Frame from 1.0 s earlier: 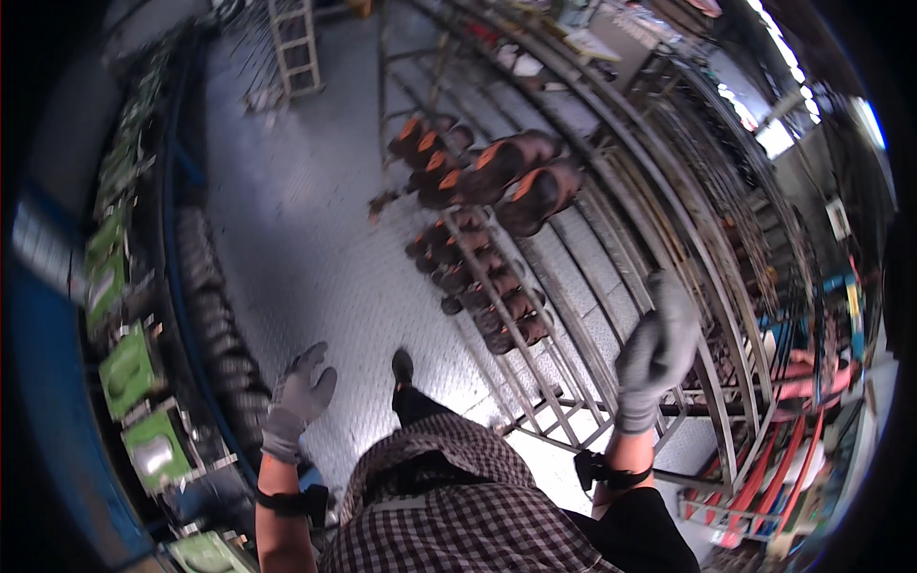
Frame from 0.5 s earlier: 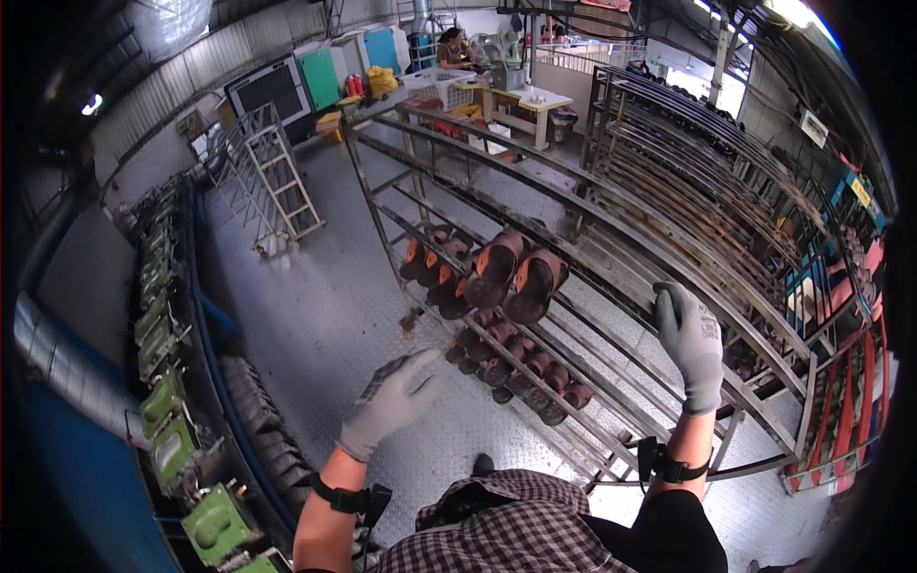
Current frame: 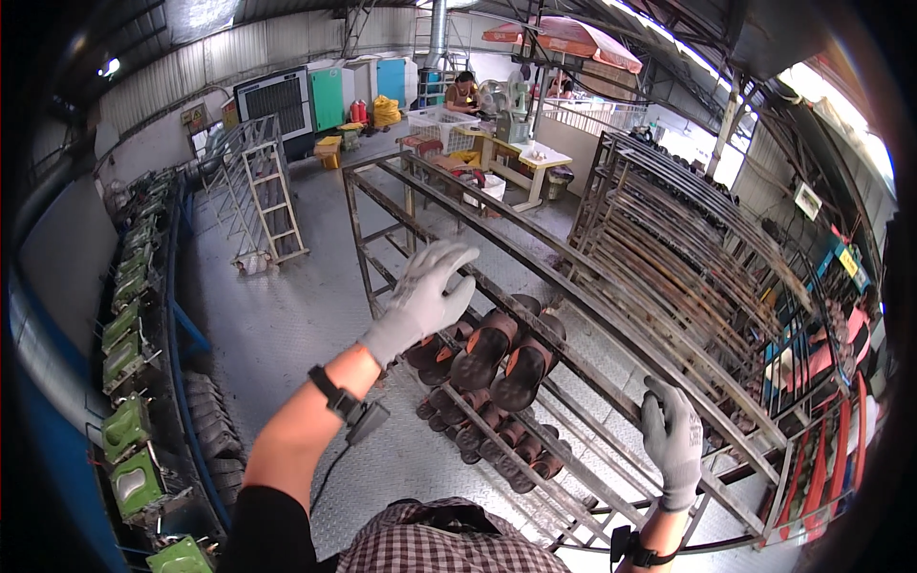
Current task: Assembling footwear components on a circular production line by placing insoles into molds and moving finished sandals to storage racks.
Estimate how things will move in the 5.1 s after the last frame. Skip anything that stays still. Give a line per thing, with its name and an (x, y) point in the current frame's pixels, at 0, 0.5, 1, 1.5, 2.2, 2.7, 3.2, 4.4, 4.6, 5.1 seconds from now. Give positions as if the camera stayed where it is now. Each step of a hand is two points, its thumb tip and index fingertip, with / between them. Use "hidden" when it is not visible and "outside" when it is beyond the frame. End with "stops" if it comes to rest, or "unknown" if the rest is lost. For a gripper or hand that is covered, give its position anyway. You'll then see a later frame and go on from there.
left hand: (466, 281)/(472, 250) (474, 245)/(488, 222) (510, 212)/(517, 213) (580, 255)/(584, 255) (576, 250)/(581, 250) (573, 256)/(577, 254) (561, 272)/(577, 255) stops
right hand: (656, 400)/(655, 383) (678, 332)/(673, 320) (586, 218)/(583, 218) (587, 255)/(588, 256) (580, 254)/(583, 255) (580, 258)/(585, 260) (582, 254)/(586, 264) (574, 263)/(584, 266) (573, 265)/(585, 266) (579, 259)/(588, 263)

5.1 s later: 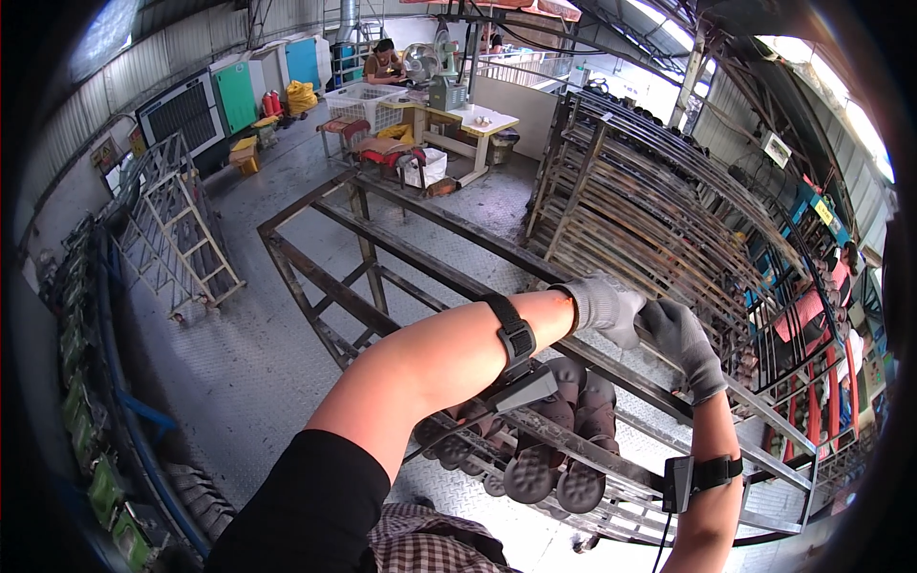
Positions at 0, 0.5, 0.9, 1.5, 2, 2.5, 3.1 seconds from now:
left hand: (631, 345)/(635, 311) (631, 346)/(638, 315) (630, 342)/(639, 315) (631, 347)/(633, 310) (432, 335)/(445, 285) (227, 464)/(226, 456) (202, 373)/(203, 366)
right hand: (643, 316)/(649, 316) (648, 307)/(650, 315) (644, 309)/(649, 317) (643, 313)/(647, 316) (657, 287)/(648, 272) (278, 329)/(275, 308) (254, 290)/(260, 291)

